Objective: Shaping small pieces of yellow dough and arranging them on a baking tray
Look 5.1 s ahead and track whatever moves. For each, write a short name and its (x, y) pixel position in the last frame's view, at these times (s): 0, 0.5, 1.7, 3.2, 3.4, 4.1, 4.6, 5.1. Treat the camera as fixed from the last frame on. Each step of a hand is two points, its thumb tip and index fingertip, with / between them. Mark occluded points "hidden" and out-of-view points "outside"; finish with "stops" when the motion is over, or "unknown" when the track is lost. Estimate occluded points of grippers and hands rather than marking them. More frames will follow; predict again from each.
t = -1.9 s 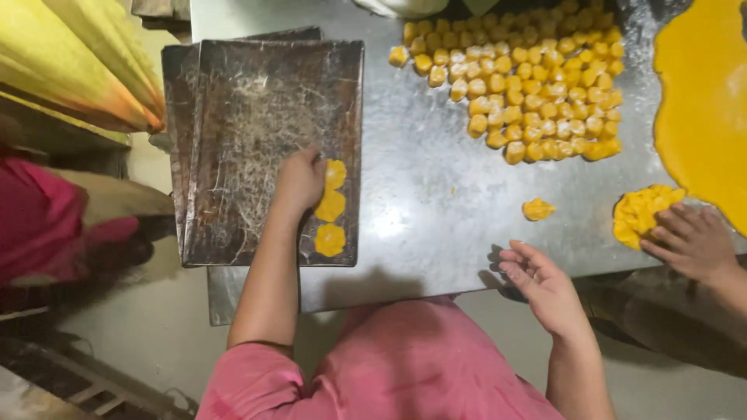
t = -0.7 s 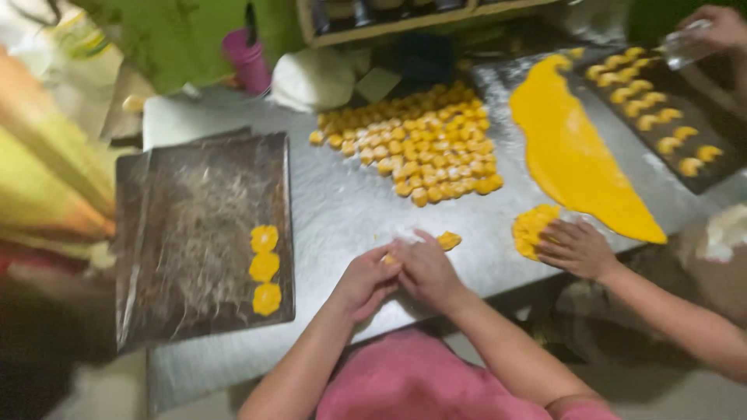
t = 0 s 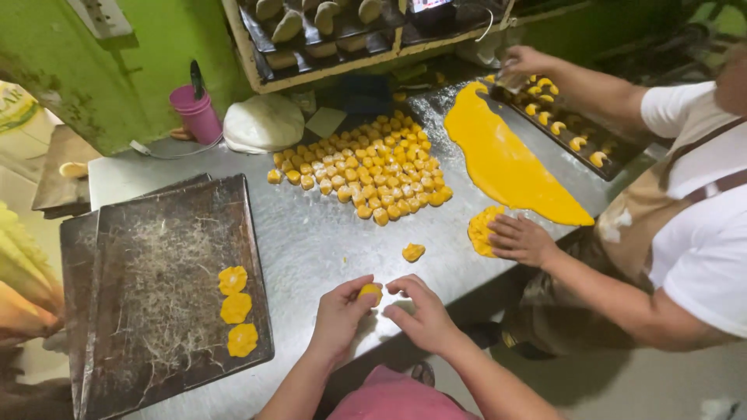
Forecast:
yellow dough piece: (370, 293) (394, 269) (343, 287) (399, 267) (405, 269) (199, 246) (211, 252) (221, 258)
yellow dough piece: (274, 176) (274, 176) (274, 176) (274, 176) (274, 176) (274, 176) (274, 176) (289, 189)
left hand: (378, 298)/(376, 280) (396, 275)/(388, 256) (351, 297)/(348, 279) (402, 277)/(391, 267) (410, 279)/(400, 269) (211, 246)/(193, 229) (245, 217)/(235, 203) (299, 192)/(284, 182)
right hand: (387, 308)/(388, 289) (404, 273)/(393, 263) (359, 292)/(354, 285) (418, 273)/(410, 262) (414, 275)/(417, 271) (415, 272)/(407, 257) (404, 294)/(398, 277) (425, 270)/(415, 258)

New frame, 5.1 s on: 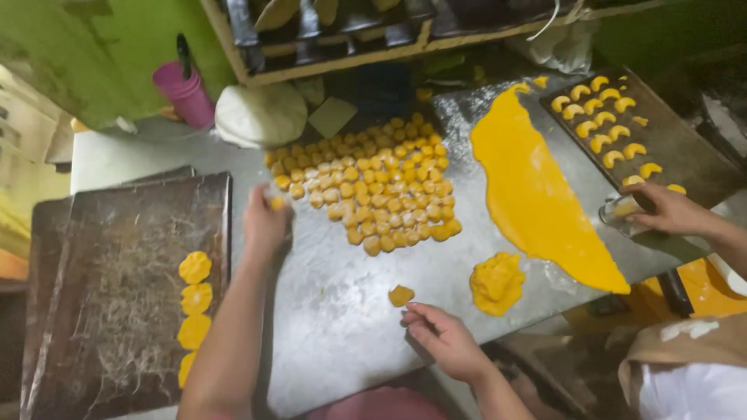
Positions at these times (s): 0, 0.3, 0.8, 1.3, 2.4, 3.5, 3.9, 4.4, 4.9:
yellow dough piece: (277, 203) (376, 311) (363, 327) (349, 346) (351, 334) (310, 327) (251, 310) (237, 286) (202, 232)
left hand: (289, 207)/(275, 191) (383, 317)/(358, 269) (396, 344)/(388, 294) (355, 356)/(358, 325) (359, 341)/(345, 320) (320, 338)/(311, 314) (263, 319)/(253, 300) (248, 297)/(239, 280) (208, 234)/(205, 222)
right hand: (411, 328)/(404, 308) (379, 330)/(366, 293) (381, 375)/(382, 334) (362, 350)/(358, 348) (371, 347)/(366, 338) (337, 331)/(327, 311) (269, 319)/(266, 313) (244, 300)/(249, 291) (294, 313)/(301, 286)

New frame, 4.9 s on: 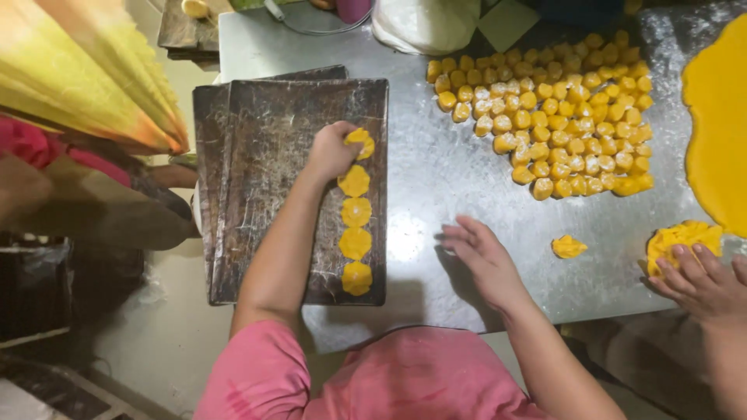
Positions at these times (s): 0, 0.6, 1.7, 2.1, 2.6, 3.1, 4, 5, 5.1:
yellow dough piece: (504, 142) hidden (569, 283) (522, 319) (516, 314) (540, 310) (556, 309) (521, 318) (520, 303)
left hand: (362, 147)/(358, 133) (484, 139)/(472, 142) (564, 281)/(540, 232) (521, 312)/(514, 251) (519, 321)/(516, 302) (539, 315)/(538, 286) (540, 309)/(531, 290) (510, 315)/(503, 291) (512, 301)/(504, 272)
right hand: (459, 245)/(462, 218) (562, 278)/(556, 260) (575, 310)/(568, 277) (506, 336)/(509, 295) (523, 329)/(526, 312) (541, 314)/(542, 311) (546, 314)/(547, 302) (528, 317)/(526, 316) (536, 307)/(529, 291)

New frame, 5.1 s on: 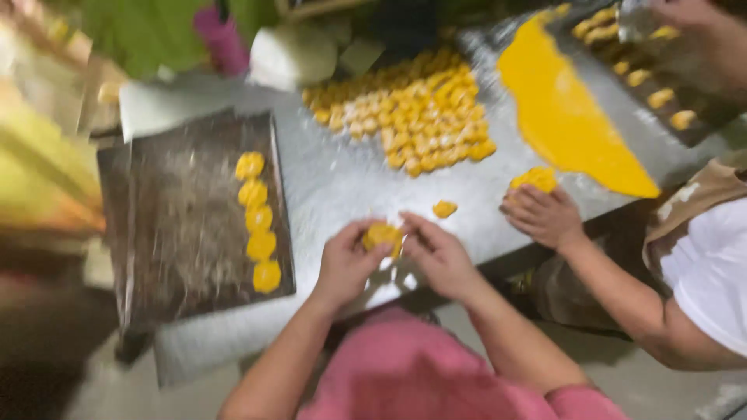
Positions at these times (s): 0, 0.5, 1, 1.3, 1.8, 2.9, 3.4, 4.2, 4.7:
yellow dough piece: (382, 238) (385, 233) (340, 221) (298, 194) (251, 134) (244, 140) stops
yellow dough piece: (322, 117) (322, 117) (322, 117) (322, 117) (322, 117) (391, 221) (364, 219) (347, 244) (364, 245)
left hand: (390, 249)/(382, 228) (395, 239)/(382, 224) (352, 228)/(339, 215) (308, 202)/(298, 189) (255, 130)/(253, 119) (400, 220)/(390, 208) (369, 225)/(366, 205) (347, 256)/(344, 234) (373, 257)/(362, 236)
right hand: (405, 244)/(398, 234) (410, 230)/(397, 223) (366, 227)/(359, 216) (328, 209)/(326, 201) (415, 258)/(417, 245) (406, 226)/(402, 213) (381, 229)/(376, 211) (354, 254)/(349, 240) (385, 256)/(377, 245)

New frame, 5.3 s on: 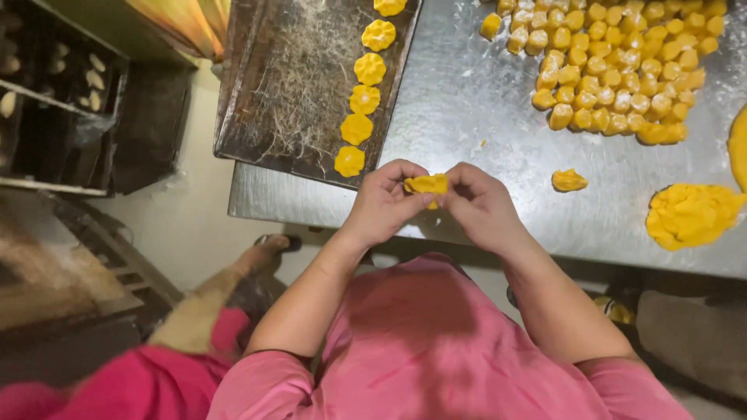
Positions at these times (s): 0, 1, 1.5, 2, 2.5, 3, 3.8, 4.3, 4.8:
yellow dough piece: (426, 184) (356, 154) (423, 175) (447, 199) (420, 192) (321, 149) (309, 145) stops
yellow dough piece: (490, 26) (490, 26) (490, 26) (490, 26) (490, 26) (490, 26) (490, 26) (490, 26) (492, 49)
left hand: (432, 197)/(427, 176) (373, 167)/(377, 146) (430, 186)/(431, 154) (453, 208)/(449, 179) (424, 201)/(419, 171) (329, 156)/(326, 134) (375, 154)/(378, 145) (479, 103)/(474, 95) (503, 55)/(497, 41)
right hand: (439, 197)/(439, 190) (383, 166)/(381, 158) (435, 191)/(440, 179) (456, 210)/(461, 201) (428, 205)/(429, 192) (375, 210)/(386, 180) (508, 196)/(495, 210) (457, 162)/(472, 129) (516, 109)/(524, 124)

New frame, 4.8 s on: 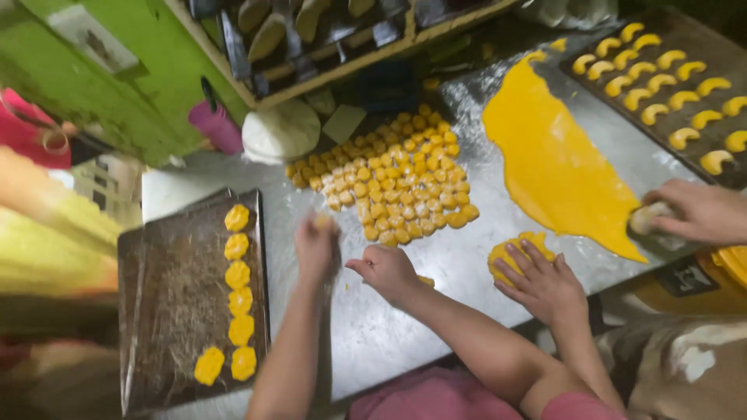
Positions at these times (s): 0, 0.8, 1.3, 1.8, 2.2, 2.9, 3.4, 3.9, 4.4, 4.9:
yellow dough piece: (322, 222) (339, 350) (347, 353) (339, 363) (305, 395) (253, 414) (264, 405) (280, 387) (246, 369) (206, 342)
left hand: (329, 224)/(322, 216) (340, 343)/(354, 308) (353, 355)/(363, 328) (344, 374)/(336, 350) (310, 400)/(300, 377) outside/(259, 395) (276, 410)/(272, 379) (293, 393)/(285, 371) (259, 375)/(249, 355) (211, 349)/(210, 333)
right hand: (345, 265)/(362, 268) (320, 352)/(320, 343) (334, 383)/(341, 346) (349, 365)/(350, 354) (316, 393)/(314, 386) outside/(268, 413) (274, 413)/(274, 406) (298, 386)/(300, 388) (256, 376)/(260, 376) (218, 353)/(219, 338)

